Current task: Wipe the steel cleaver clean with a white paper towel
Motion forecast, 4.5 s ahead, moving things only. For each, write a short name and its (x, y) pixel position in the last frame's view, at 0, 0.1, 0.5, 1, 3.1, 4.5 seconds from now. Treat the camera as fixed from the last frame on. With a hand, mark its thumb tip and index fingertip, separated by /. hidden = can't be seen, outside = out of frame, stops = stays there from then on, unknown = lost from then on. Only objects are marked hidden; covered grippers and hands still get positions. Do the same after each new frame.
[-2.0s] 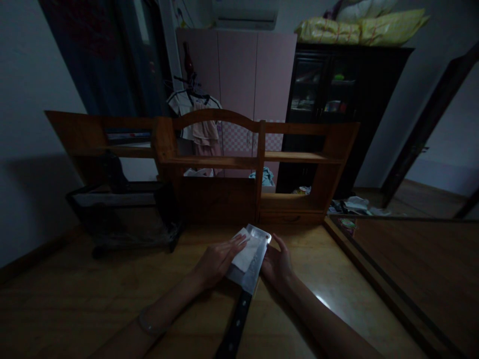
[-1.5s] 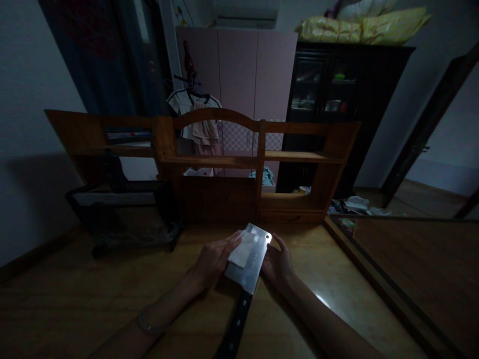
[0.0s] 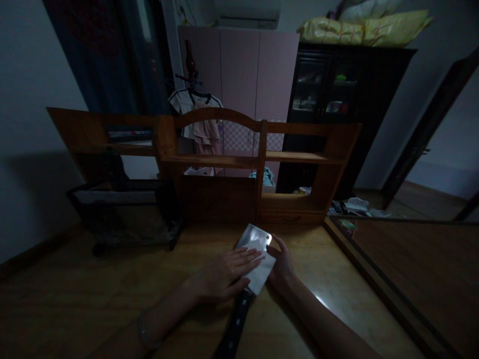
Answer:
white paper towel: (257, 269) (254, 264) (247, 264) (257, 274) (257, 287) (258, 283)
left hand: (251, 283)/(267, 263) (248, 276)/(264, 260) (240, 270)/(256, 260) (250, 278)/(268, 271) (248, 299)/(267, 290) (250, 301)/(270, 281)

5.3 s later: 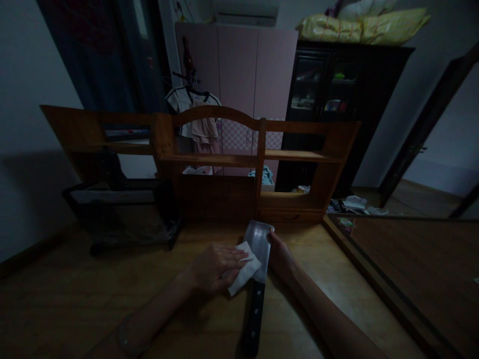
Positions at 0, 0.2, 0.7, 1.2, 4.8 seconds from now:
white paper towel: (244, 267) (248, 262) (256, 275) (241, 271) (251, 271)
left hand: (238, 277)/(253, 268) (240, 271)/(256, 261) (248, 282)/(268, 275) (238, 272)/(246, 276) (247, 272)/(267, 273)

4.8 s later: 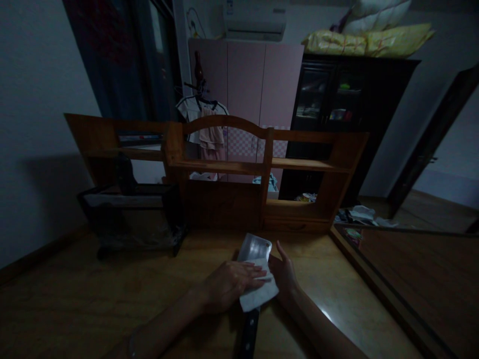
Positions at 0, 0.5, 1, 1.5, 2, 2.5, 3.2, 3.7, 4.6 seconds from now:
steel cleaver with black handle: hidden (251, 287) (251, 290) (250, 290) (250, 291) (250, 291) (247, 291) (242, 299) (244, 296)
white paper towel: (257, 284) (249, 281) (241, 265) (257, 264) (245, 269) (259, 262) (252, 249) (256, 252) (250, 253)
left hand: (253, 285)/(274, 287) (243, 271)/(260, 286) (236, 258)/(249, 265) (251, 273)/(268, 261) (243, 263)/(253, 266) (255, 274)/(270, 258) (248, 258)/(257, 243) (251, 259)/(262, 247) (246, 260)/(255, 248)

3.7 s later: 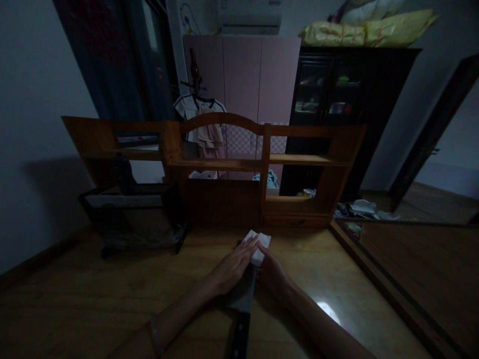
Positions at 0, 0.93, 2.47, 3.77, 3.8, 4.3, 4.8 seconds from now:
steel cleaver with black handle: (243, 292) (244, 289) (248, 285) (253, 280) stops
white paper towel: (256, 247) (250, 248) (260, 268) (257, 271) (255, 270) (247, 260) (251, 252)
left hand: (251, 254)/(262, 242) (246, 255)/(255, 243) (255, 272)/(273, 265) (252, 271)/(268, 269) (250, 270)/(266, 267) (242, 260)/(249, 254) (244, 260)/(253, 244)
right hand: (258, 244)/(247, 250) (261, 241)/(256, 255) (268, 242)/(258, 251) (272, 239)/(263, 246) stops

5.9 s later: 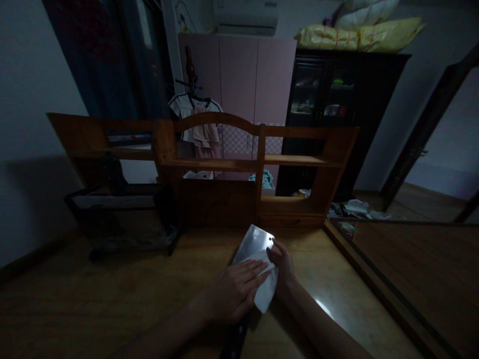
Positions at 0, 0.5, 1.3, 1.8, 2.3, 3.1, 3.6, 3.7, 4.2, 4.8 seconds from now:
steel cleaver with black handle: (250, 279) (251, 277) (250, 281) (246, 282) (245, 281) (236, 294) (244, 287) (241, 288) stops
white paper towel: (261, 279) (259, 270) (246, 254) (247, 252) (236, 235) (242, 245) (252, 258) (254, 260) (240, 250) (247, 246)
left hand: (257, 294)/(274, 274) (251, 285)/(268, 265) (234, 257)/(250, 242) (240, 255)/(252, 244) (225, 240)/(234, 228) (235, 251)/(245, 239) (245, 264)/(260, 252) (247, 265)/(262, 253) (234, 256)/(245, 245) (240, 253)/(253, 241)

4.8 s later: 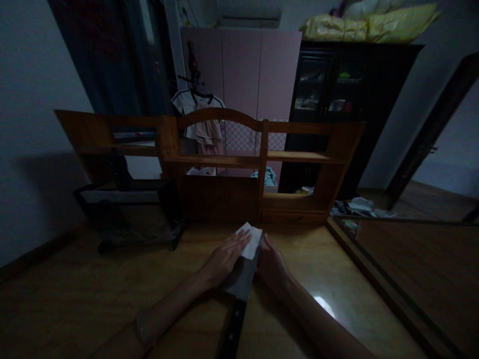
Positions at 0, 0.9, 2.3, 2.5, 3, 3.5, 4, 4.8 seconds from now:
white paper towel: (249, 241) (245, 243) (245, 262) (259, 277) (255, 286) (245, 255) (257, 256) (244, 245)
left hand: (242, 248)/(255, 237) (239, 246)/(249, 236) (243, 260)/(252, 257) (252, 280)/(272, 277) (248, 280)/(267, 286) (240, 253)/(252, 251) (251, 262)/(266, 253) (243, 248)/(252, 244)

